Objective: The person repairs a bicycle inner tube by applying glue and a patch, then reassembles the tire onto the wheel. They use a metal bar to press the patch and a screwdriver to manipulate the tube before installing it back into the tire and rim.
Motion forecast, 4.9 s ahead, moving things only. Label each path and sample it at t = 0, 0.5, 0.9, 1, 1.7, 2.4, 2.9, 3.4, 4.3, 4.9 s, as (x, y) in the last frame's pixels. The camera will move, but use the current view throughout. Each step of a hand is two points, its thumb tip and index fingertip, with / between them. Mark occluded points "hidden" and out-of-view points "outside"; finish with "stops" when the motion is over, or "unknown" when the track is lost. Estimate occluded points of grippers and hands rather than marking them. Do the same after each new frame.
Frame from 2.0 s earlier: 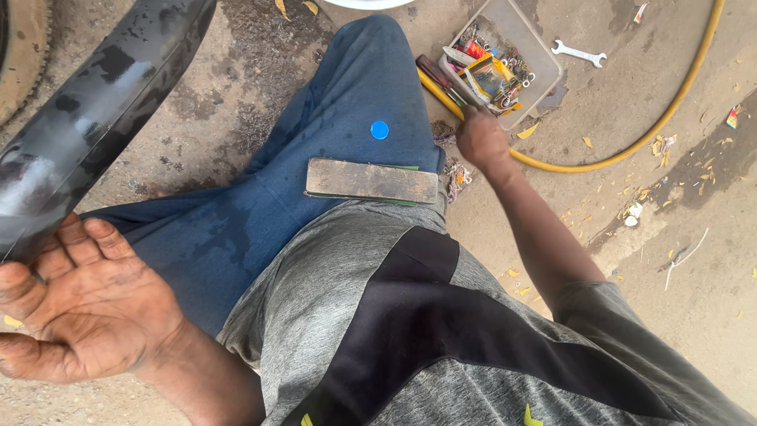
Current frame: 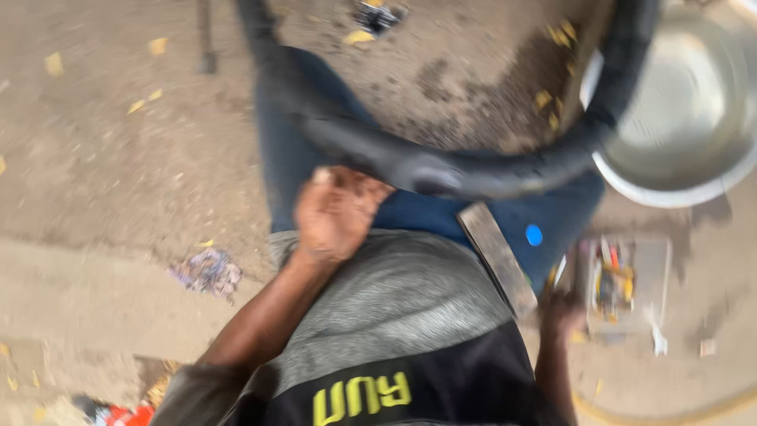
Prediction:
black bicycle inner tube: (432, 174) (387, 175) (335, 197) (335, 192) (349, 186) (413, 187) (421, 187) (426, 184) (420, 180) (419, 181)
green-handled screwdriver: hidden (653, 207) (517, 32) (497, 29) (383, 14) outside outside outside stops
left hand: (313, 170)/(340, 192) (278, 160)/(322, 133) (254, 156)/(251, 131) (261, 154)/(244, 136) (249, 61)/(249, 48) (279, 35)/(274, 24) (281, 29)/(277, 18) (283, 29)/(281, 17) stops
right hand: (549, 271)/(562, 259) (640, 229)/(657, 202) (520, 60)/(536, 27) (502, 56)/(513, 24) (380, 21)/(369, 1) outside outside outside outside outside

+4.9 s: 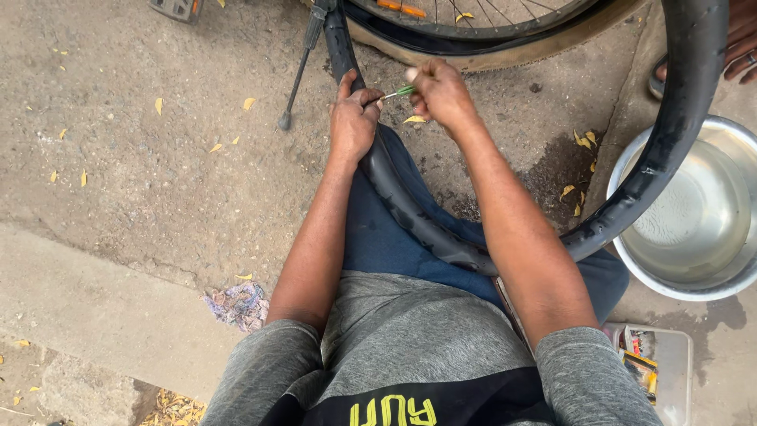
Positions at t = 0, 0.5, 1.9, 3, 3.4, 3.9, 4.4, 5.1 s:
black bicycle inner tube: (459, 252) (460, 245) (459, 238) (459, 235) (460, 236) (462, 240) (459, 236) (459, 230)
green-handled screwdriver: (402, 91) (405, 81) (410, 78) (410, 77) (408, 82) (409, 81) (407, 83) (430, 79)
left hand: (379, 104)/(379, 92) (376, 104)/(378, 88) (378, 104)/(388, 89) (378, 105)/(388, 90) (378, 106)/(388, 89) (380, 107)/(389, 92) (379, 108)/(388, 92) (404, 69)/(395, 69)
right hand: (418, 79)/(414, 72) (414, 75)/(415, 64) (419, 72)/(423, 59) (421, 75)/(422, 54) (417, 68)/(420, 62) (421, 67)/(421, 59) (418, 70)/(422, 59) (451, 83)/(450, 82)

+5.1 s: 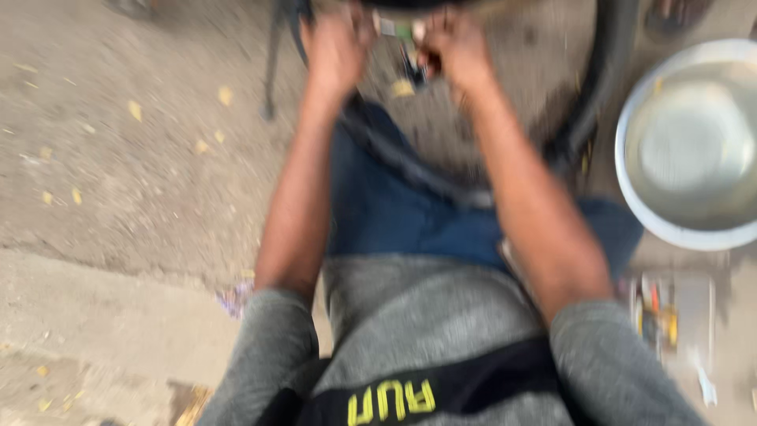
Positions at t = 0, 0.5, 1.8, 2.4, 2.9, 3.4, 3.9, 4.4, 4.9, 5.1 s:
black bicycle inner tube: (455, 192) (440, 158) (467, 101) (483, 105) (504, 133) (515, 147) (525, 129) (528, 109) (504, 104) (499, 99)
green-handled screwdriver: (400, 30) (556, 115) hidden hidden hidden hidden hidden hidden hidden hidden
round tube repair patch: hidden hidden (570, 258) (570, 258) (590, 247) (564, 146) (556, 151) (548, 156) (522, 148) (517, 148)
left hand: (370, 23)/(361, 24) (510, 113)/(492, 87) (435, 121)/(448, 100) (457, 135)/(481, 94) (476, 190)/(493, 104) (475, 206)/(489, 117) (513, 186)/(541, 133) (530, 170)/(529, 120) (518, 158)/(513, 105) (516, 151)/(503, 97)
right hand: (424, 31)/(423, 29) (558, 106)/(556, 104) (703, 337)/(707, 329) (627, 280)/(636, 271) (601, 248)/(597, 240) (583, 146)/(580, 143) (541, 156)/(531, 132) (564, 160)/(574, 147) (541, 150)/(548, 140) (527, 159)/(530, 140)

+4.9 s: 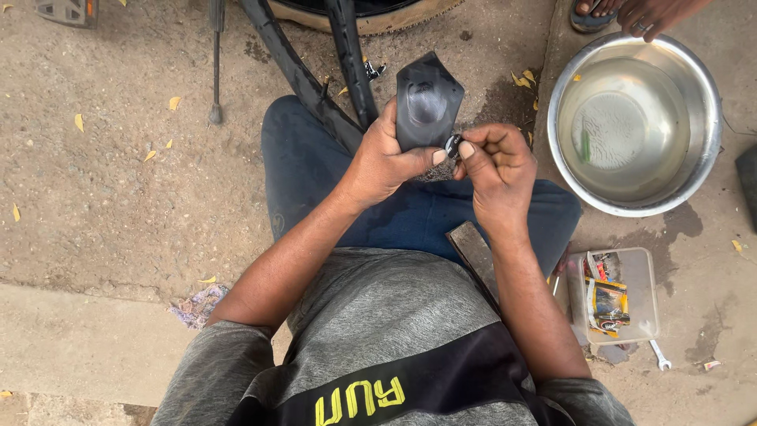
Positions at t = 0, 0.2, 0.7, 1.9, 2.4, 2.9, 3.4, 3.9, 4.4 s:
black bicycle inner tube: (426, 104) (421, 100) (417, 96) (417, 97) (419, 99) (416, 98) (424, 129) stops
round tube repair patch: (454, 146) (449, 146) (448, 140) (446, 136) (444, 146) (439, 140) (464, 132) (434, 132) (428, 133)
blue patch backing piece: hidden hidden hidden (445, 132) (440, 135) (435, 137) (439, 176) stops
left hand: (443, 154)/(435, 105) (441, 147)/(426, 98) (439, 140)/(425, 97) (435, 142)/(424, 96) (437, 144)/(427, 99) (429, 140)/(420, 95) (438, 188)/(429, 123) stops
right hand: (465, 146)/(471, 136) (454, 154)/(454, 136) (462, 141)/(465, 134) (483, 142)/(487, 114) (458, 146)/(456, 145) (456, 138)/(453, 141) (472, 141)/(477, 138) (439, 145)/(441, 137) (465, 155)/(468, 146)

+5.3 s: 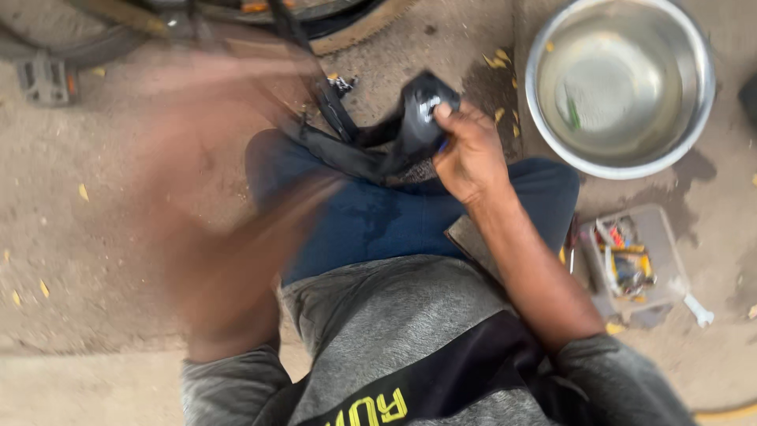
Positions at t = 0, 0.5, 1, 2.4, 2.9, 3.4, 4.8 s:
black bicycle inner tube: (423, 115) (430, 81) (438, 70) outside outside outside outside
round tube repair patch: (431, 110) (433, 79) (444, 75) outside outside hidden hidden
flat metal bar: (471, 243) (471, 243) (471, 243) (481, 240) (474, 248) (567, 101) hidden
blue patch backing piece: (442, 144) (441, 122) (446, 113) hidden hidden hidden hidden
right hand: (444, 101)/(428, 94) (495, 55)/(459, 53) (471, 48)/(449, 47) (506, 267)/(510, 249) (496, 236)/(507, 212) (549, 170)/(567, 122) unknown

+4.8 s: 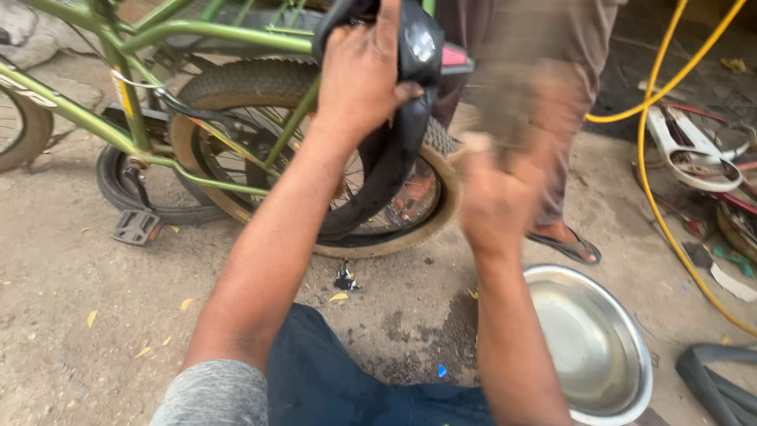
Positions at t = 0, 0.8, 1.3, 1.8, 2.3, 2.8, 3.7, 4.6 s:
black bicycle inner tube: (408, 106) (409, 101) (410, 102) (415, 122) (420, 109) (411, 103) (411, 108) (405, 109)
round tube repair patch: (422, 46) (424, 31) (425, 29) hidden hidden hidden hidden (425, 35)
flat metal bar: (515, 77) (475, 61) (463, 223) (567, 224) (560, 214) (479, 104) (590, 109) (520, 97)
left hand: (419, 79)/outside (417, 75)/outside (419, 68)/outside (444, 73)/(413, 48) (434, 65)/(401, 44) (427, 65)/(398, 33) (428, 62)/(396, 36) (423, 72)/(391, 13)
right hand: (448, 129)/(483, 68) (441, 120)/(494, 28) (456, 237)/(453, 231) (559, 272)/(514, 226) (563, 266)/(517, 245) (455, 155)/(511, 109) (459, 151)/(529, 104) (474, 133)/(550, 80)

